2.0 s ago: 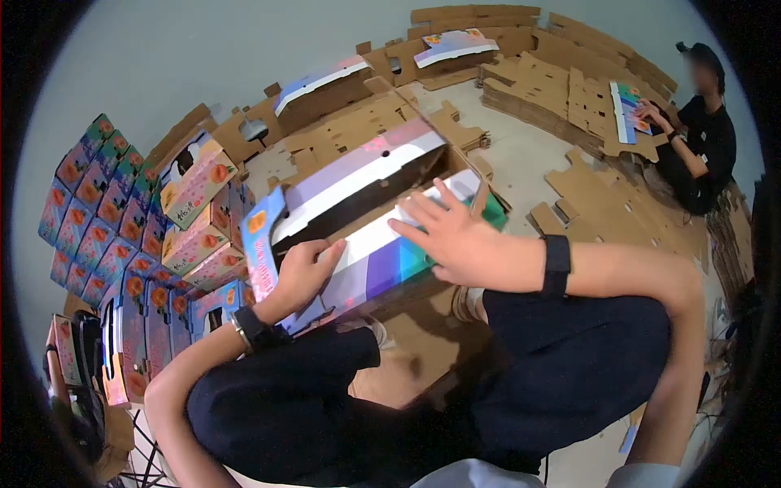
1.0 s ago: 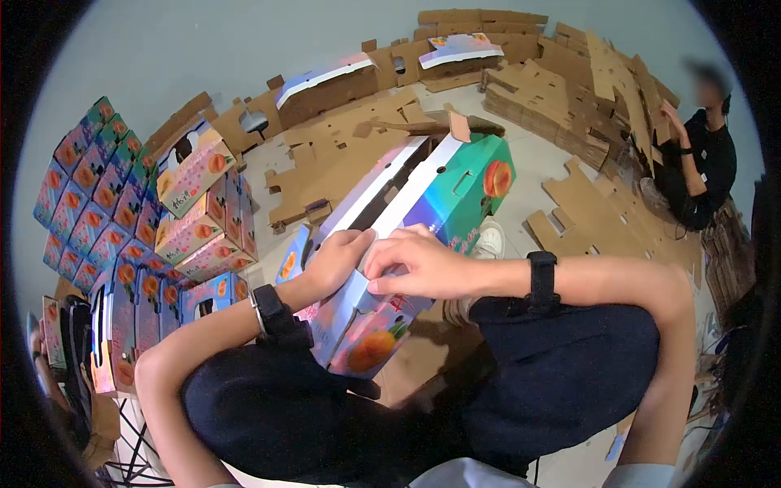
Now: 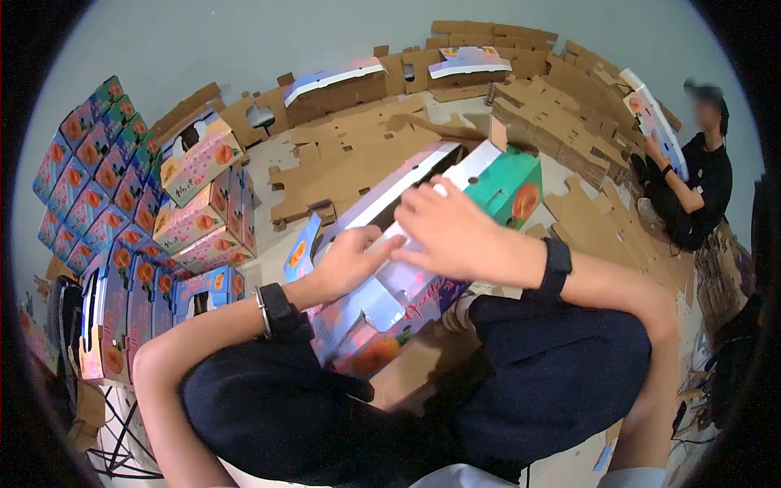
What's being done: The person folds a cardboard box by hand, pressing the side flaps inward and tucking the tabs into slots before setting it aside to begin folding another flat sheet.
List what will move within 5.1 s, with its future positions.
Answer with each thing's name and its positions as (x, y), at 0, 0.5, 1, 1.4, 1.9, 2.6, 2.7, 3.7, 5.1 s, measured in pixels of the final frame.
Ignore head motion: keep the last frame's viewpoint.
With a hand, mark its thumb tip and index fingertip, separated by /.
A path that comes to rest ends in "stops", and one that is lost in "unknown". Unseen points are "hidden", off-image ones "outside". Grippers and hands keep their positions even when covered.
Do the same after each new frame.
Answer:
colorful peach-print cardboard box: (409, 244) (399, 201) (394, 213) (384, 214) (390, 226) (348, 212) (352, 220) (362, 83) (379, 166)
left hand: (395, 243)/(383, 255) (389, 231)/(370, 228) (336, 215)/(338, 222) (256, 235)/(263, 238) (295, 287)/(312, 262) (208, 234)/(215, 189) (198, 236)/(206, 188) (317, 142)/(327, 117) (313, 248)/(314, 253)
right hand: (397, 255)/(410, 230) (470, 206)/(470, 194) (455, 187)/(453, 185) (461, 216)/(463, 210) (496, 255)/(490, 252) (607, 139)/(586, 108) (613, 140)/(598, 109) (480, 106)/(463, 90) (435, 214)/(436, 221)

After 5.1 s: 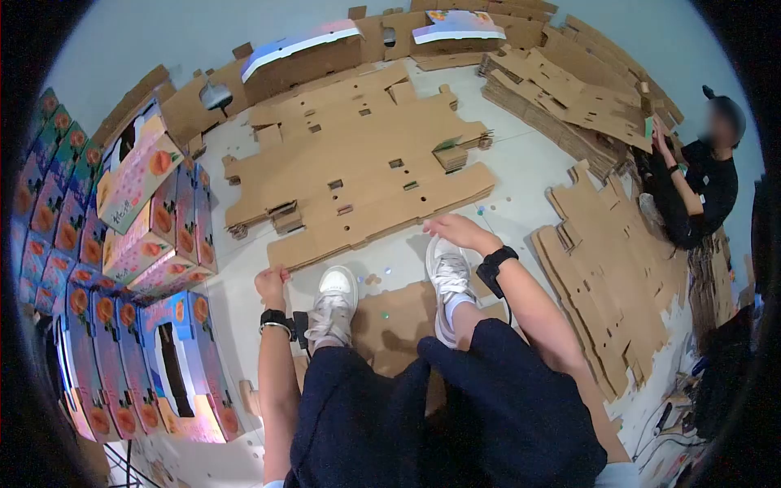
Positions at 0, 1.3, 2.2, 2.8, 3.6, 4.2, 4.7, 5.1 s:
colorful peach-print cardboard box: (185, 364) (183, 363) (116, 332) (344, 197) (340, 294) (352, 284) (348, 288) (343, 265)
left hand: (279, 263)/(280, 268) (202, 369)/(182, 372) (175, 396)/(149, 393) (357, 279)/(312, 234) (351, 353)/(305, 333) (356, 332)/(318, 315) (359, 328)/(312, 314) (354, 313)/(308, 302)
right hand: (428, 226)/(428, 231) (429, 274)/(423, 276) (444, 198)/(434, 186) (423, 262)/(410, 237) (425, 395)/(424, 338) (454, 355)/(432, 317) (461, 356)/(449, 344) (466, 319)/(466, 304)

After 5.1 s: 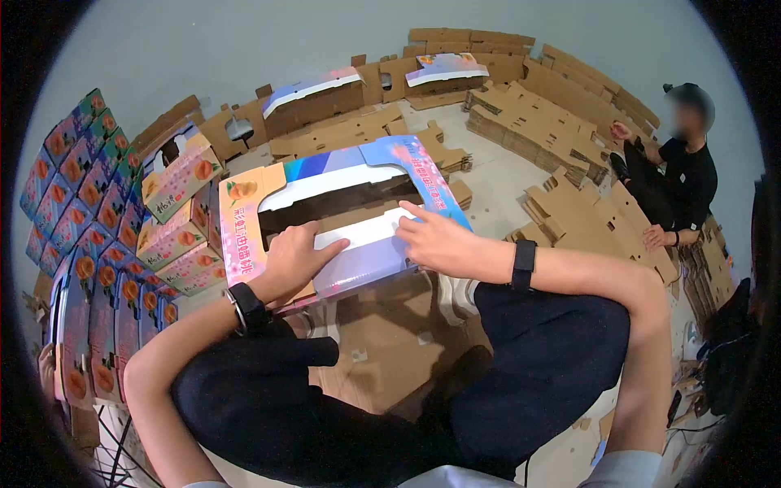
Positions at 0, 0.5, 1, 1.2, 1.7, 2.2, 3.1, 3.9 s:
colorful peach-print cardboard box: (342, 220) (350, 242) (365, 215) (382, 224) (380, 236) (374, 245) (379, 255) (360, 190)
left hand: (347, 244)/(317, 245) (350, 263)/(317, 262) (362, 241)/(338, 236) (373, 245)/(355, 235) (348, 228)/(340, 243) (351, 234)/(340, 258) (357, 239)/(343, 261) (339, 209)/(327, 215)
right hand: (428, 261)/(426, 249) (425, 302)/(421, 283) (396, 279)/(365, 223) (407, 293)/(370, 225) (403, 281)/(367, 245) (358, 280)/(362, 279) (345, 276)/(361, 292) (372, 267)/(352, 227)

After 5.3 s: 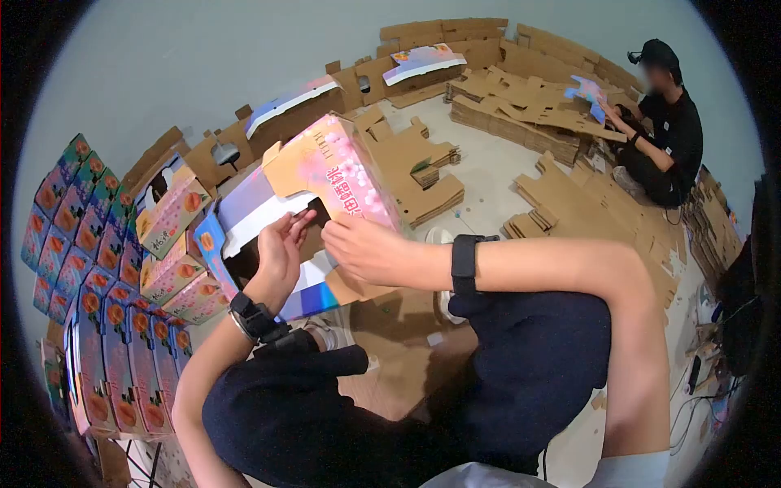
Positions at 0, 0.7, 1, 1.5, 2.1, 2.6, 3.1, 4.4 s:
colorful peach-print cardboard box: (305, 226) (338, 252) (338, 269) (337, 273) (332, 245) (337, 252) (331, 251) (359, 240)
left hand: (287, 213)/(296, 212) (346, 276)/(336, 293) (359, 293)/(353, 292) (363, 294)/(352, 293) (363, 258)/(344, 264) (352, 264)/(341, 267) (349, 266)/(339, 269) (338, 266)/(326, 266)
right hand: (351, 263)/(348, 240) (365, 275)/(389, 264) (369, 314)/(353, 293) (394, 342)/(363, 325) (396, 308)/(389, 295) (376, 316)/(377, 293) (369, 305)/(356, 276) (394, 254)/(392, 233)

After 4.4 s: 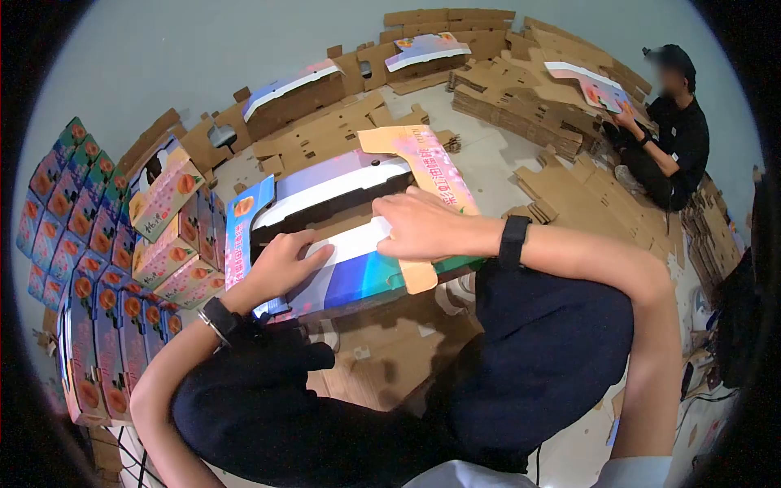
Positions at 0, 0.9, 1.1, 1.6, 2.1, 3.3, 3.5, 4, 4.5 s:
colorful peach-print cardboard box: (354, 226) (360, 245) (357, 245) (360, 250) (354, 250) (362, 228) (365, 225) (350, 227) (350, 207)
left hand: (331, 251)/(319, 251) (347, 247)/(326, 270) (348, 249)/(325, 271) (338, 254)/(322, 273) (327, 253)/(323, 267) (335, 231)/(330, 237) (307, 227)/(318, 225) (237, 279)/(254, 241) (257, 292)/(261, 259)
right hand: (391, 241)/(388, 219) (353, 291)/(349, 285) (352, 294)/(355, 293) (345, 301)/(326, 302) (341, 291)/(323, 272) (412, 248)/(398, 206) (403, 206)/(408, 192) (452, 255)/(448, 241) (469, 239)/(459, 230)

